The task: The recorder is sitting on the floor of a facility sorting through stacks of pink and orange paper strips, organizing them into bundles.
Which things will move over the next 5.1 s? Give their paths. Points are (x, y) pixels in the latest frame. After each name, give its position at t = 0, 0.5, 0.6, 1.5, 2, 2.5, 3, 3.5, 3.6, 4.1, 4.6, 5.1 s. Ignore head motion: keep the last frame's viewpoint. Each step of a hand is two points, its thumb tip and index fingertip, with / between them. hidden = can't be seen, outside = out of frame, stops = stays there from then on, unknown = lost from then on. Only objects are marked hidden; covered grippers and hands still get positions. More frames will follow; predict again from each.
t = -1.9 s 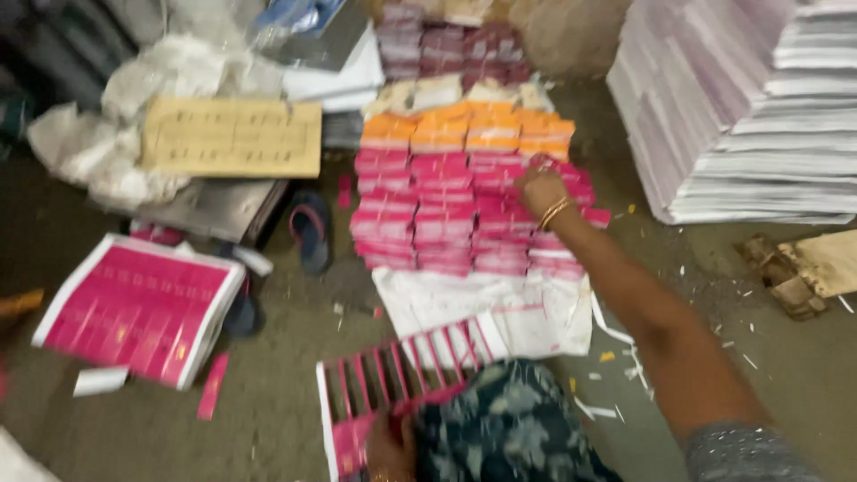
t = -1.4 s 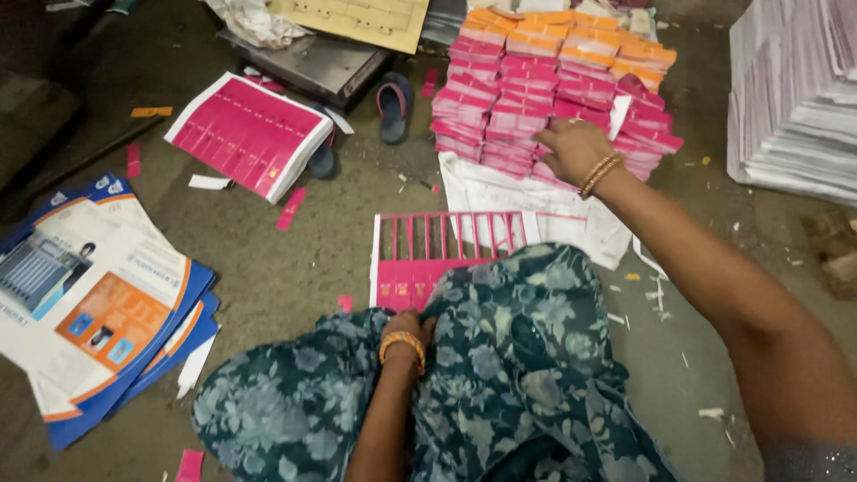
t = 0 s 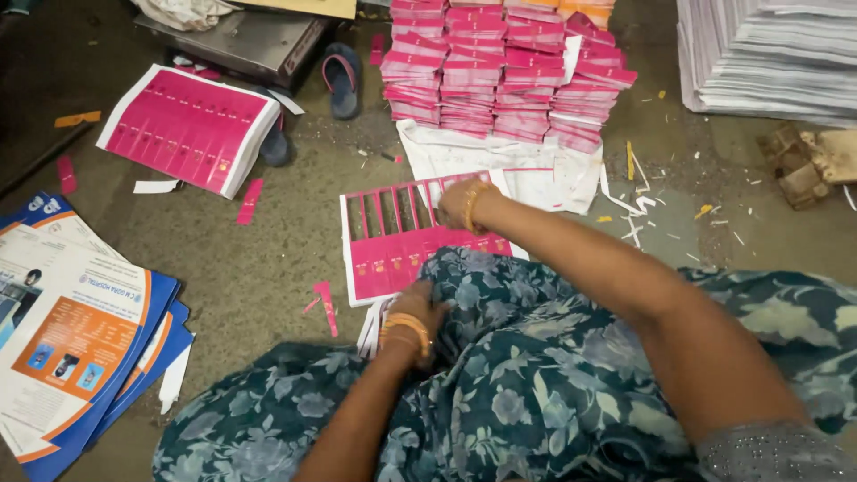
pink die-cut sheet stack: (426, 237) (426, 237) (426, 237) (414, 223) (416, 229) (422, 226) (427, 228) (430, 228) (431, 231) (432, 224) (415, 223) (421, 218)
bundle of pink paper strips: hidden hidden hidden hidden hidden hidden (365, 270) (367, 274) (369, 276) (358, 252) (483, 160) (351, 216)
left hand: (446, 304)/(428, 285) (454, 277)/(445, 289) (446, 285)/(437, 304) (351, 248)/(338, 265) (352, 233)/(355, 254) (357, 234)/(362, 255) (346, 233)/(359, 259) (339, 235)/(356, 255) (339, 239)/(354, 256) (354, 265)/(356, 262) (351, 238)/(336, 234) (371, 229)/(365, 220)
right hand: (455, 225)/(458, 219) (458, 265)/(475, 278) (459, 264)/(477, 273) (374, 229)/(372, 220) (367, 231)/(379, 214) (374, 226)/(383, 225) (378, 235)/(383, 233) (349, 248)/(358, 236) (353, 252)/(361, 238) (350, 247)/(351, 238) (497, 143)/(502, 144) (350, 211)/(345, 196)

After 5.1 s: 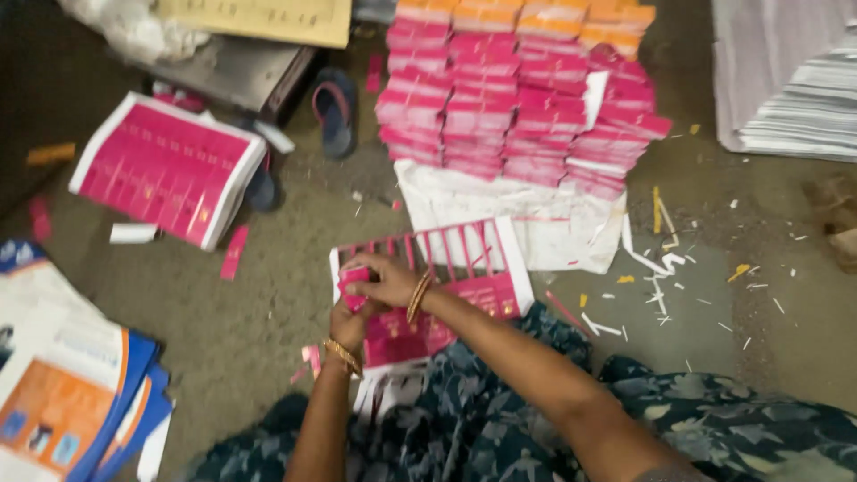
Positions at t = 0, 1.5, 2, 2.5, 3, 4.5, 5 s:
pink die-cut sheet stack: (431, 288) (424, 298) (416, 306) (424, 305) (432, 303) (423, 294) (432, 293)
bundle of pink paper strips: (355, 288) (375, 297) (431, 180) (478, 68) (474, 80) (462, 113) (462, 113)
left hand: (377, 299)/(370, 286) (370, 311)/(366, 308) (368, 344)/(358, 339) unknown
right hand: (353, 287)/(348, 269) (400, 286)/(389, 272) (463, 177)/(464, 181) (506, 65)/(509, 72) (471, 69)/(490, 54) (366, 299)/(367, 294) (358, 329)/(365, 304)

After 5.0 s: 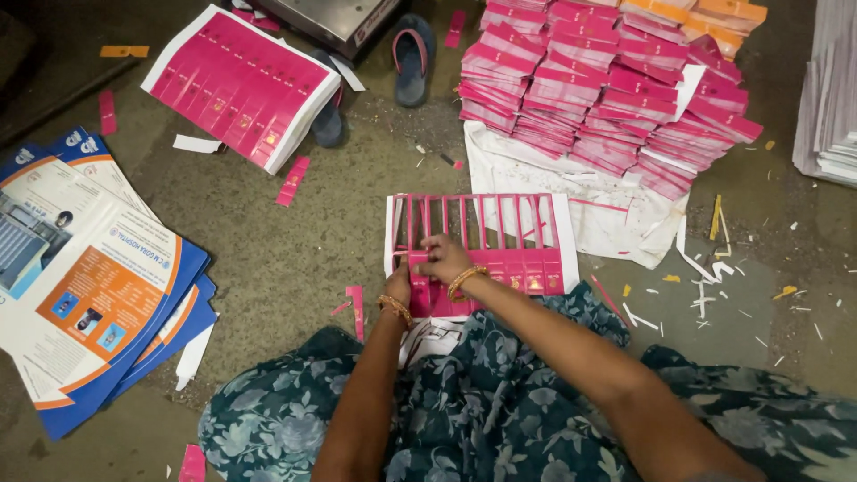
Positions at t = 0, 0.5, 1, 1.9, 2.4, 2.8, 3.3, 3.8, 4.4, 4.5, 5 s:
bundle of pink paper strips: (419, 280) (425, 287) (560, 96) (582, 53) (567, 88) stops
left hand: (403, 255)/(417, 267) (403, 253)/(420, 260) (413, 262)/(408, 259) (409, 261)/(410, 267) (464, 281)/(436, 271) (445, 262)/(428, 271) (432, 241)/(446, 271) (432, 241)/(440, 264) (429, 244)/(415, 275) (428, 245)/(415, 274) (435, 251)/(419, 277)
right hand: (413, 270)/(422, 249) (436, 314)/(420, 314) (593, 88)/(588, 84) (603, 47)/(622, 45) (457, 247)/(459, 238) (459, 240)/(455, 239) (466, 251)/(463, 252) (466, 249)/(465, 249) (447, 273)/(449, 255) (448, 276)/(451, 253) (459, 267)/(455, 245)

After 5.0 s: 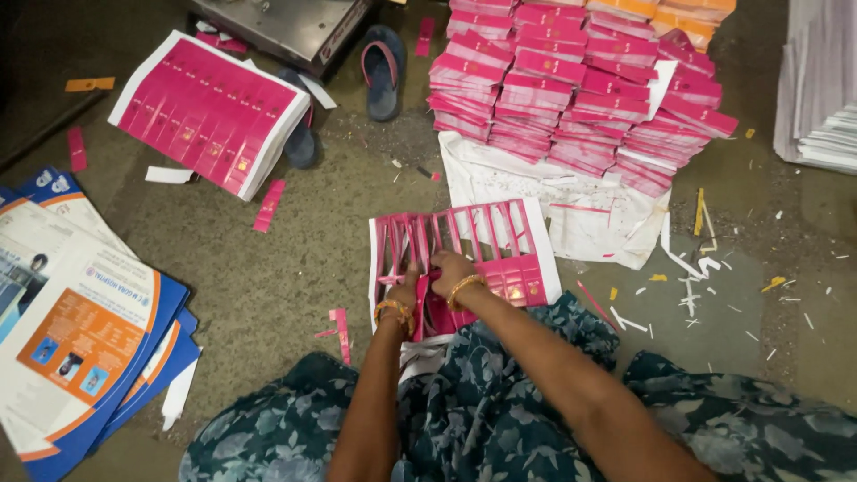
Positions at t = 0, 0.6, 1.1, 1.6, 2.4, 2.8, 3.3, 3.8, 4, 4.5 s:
pink die-cut sheet stack: (463, 268) (460, 272) (453, 284) (451, 279) (457, 264) (447, 263) (422, 275) (418, 273) (420, 276) (422, 284)
bundle of pink paper strips: (423, 297) (423, 300) (418, 333) (418, 332) (429, 315) (552, 156) (606, 67) (583, 63) (580, 65) (598, 90)
left hand: (413, 264)/(401, 291) (408, 265)/(414, 290) (411, 270)/(417, 295) (418, 275)/(416, 289) (407, 261)/(421, 281) (424, 268)/(399, 279) (416, 309)/(391, 290) (425, 317)/(403, 296) (423, 312)/(406, 295) (416, 304)/(398, 305)
right hand: (436, 280)/(431, 258) (433, 257)/(439, 253) (424, 306)/(430, 307) (426, 301)/(418, 281) (429, 289)/(419, 267) (578, 138)/(572, 144) (638, 75)/(630, 78) (604, 65)/(611, 83) (601, 66)/(615, 85) (447, 259)/(445, 252)

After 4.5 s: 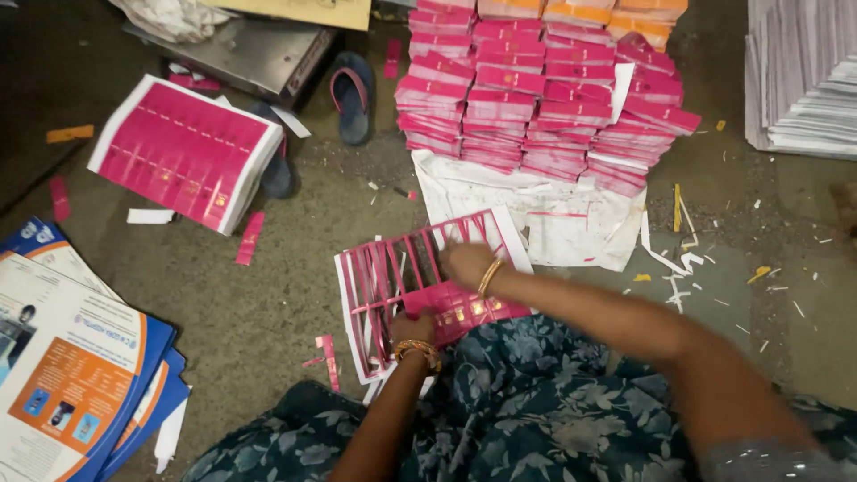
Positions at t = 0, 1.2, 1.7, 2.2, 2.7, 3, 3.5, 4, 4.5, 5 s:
pink die-cut sheet stack: (431, 289) (449, 282) (453, 284) (455, 275) (456, 262) (462, 279) stops
bundle of pink paper strips: hidden (430, 313) (429, 313) (448, 303) (457, 253) (465, 210) (434, 270) (416, 295) (413, 309) (402, 296)
left hand: (426, 309)/(409, 312) (396, 275)/(429, 286) (403, 278)/(431, 285) (431, 301)/(442, 321) (429, 274)/(442, 282) (463, 276)/(432, 287) (437, 255)/(445, 235) (375, 265)/(387, 258) (350, 282)/(409, 258) (393, 268)/(396, 258)
right hand: (455, 263)/(451, 256) (440, 281)/(434, 277) (425, 292)/(438, 290) (454, 312)/(452, 310) (446, 321)/(431, 299) (460, 212)/(467, 207) (451, 301)/(451, 283) (440, 258)/(445, 253) (414, 309)/(415, 300) (428, 330)/(409, 314)

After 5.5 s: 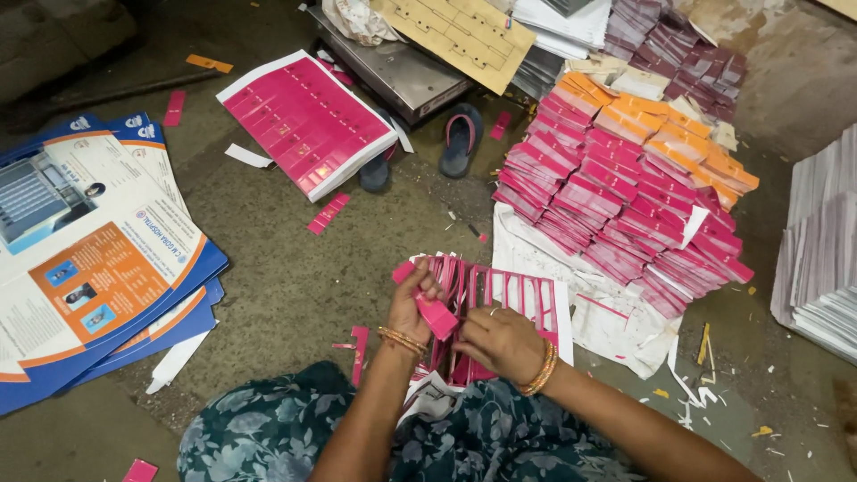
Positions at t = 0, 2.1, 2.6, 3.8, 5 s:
pink die-cut sheet stack: (485, 324) (439, 338) (468, 319) (469, 324) (476, 326)
bundle of pink paper strips: (427, 303) (649, 225) stops
bundle of pink paper strips: hidden hidden (466, 333) (467, 337) (476, 348)
left hand: (423, 264)/(427, 262) (439, 373)/(421, 355) (479, 355)/(453, 342) (488, 317)/(464, 328) (471, 320)/(473, 327)
right hand: (457, 350)/(472, 338) (665, 216)/(707, 210) (506, 312)/(503, 304) (494, 331)/(488, 317) (480, 344)/(486, 328)

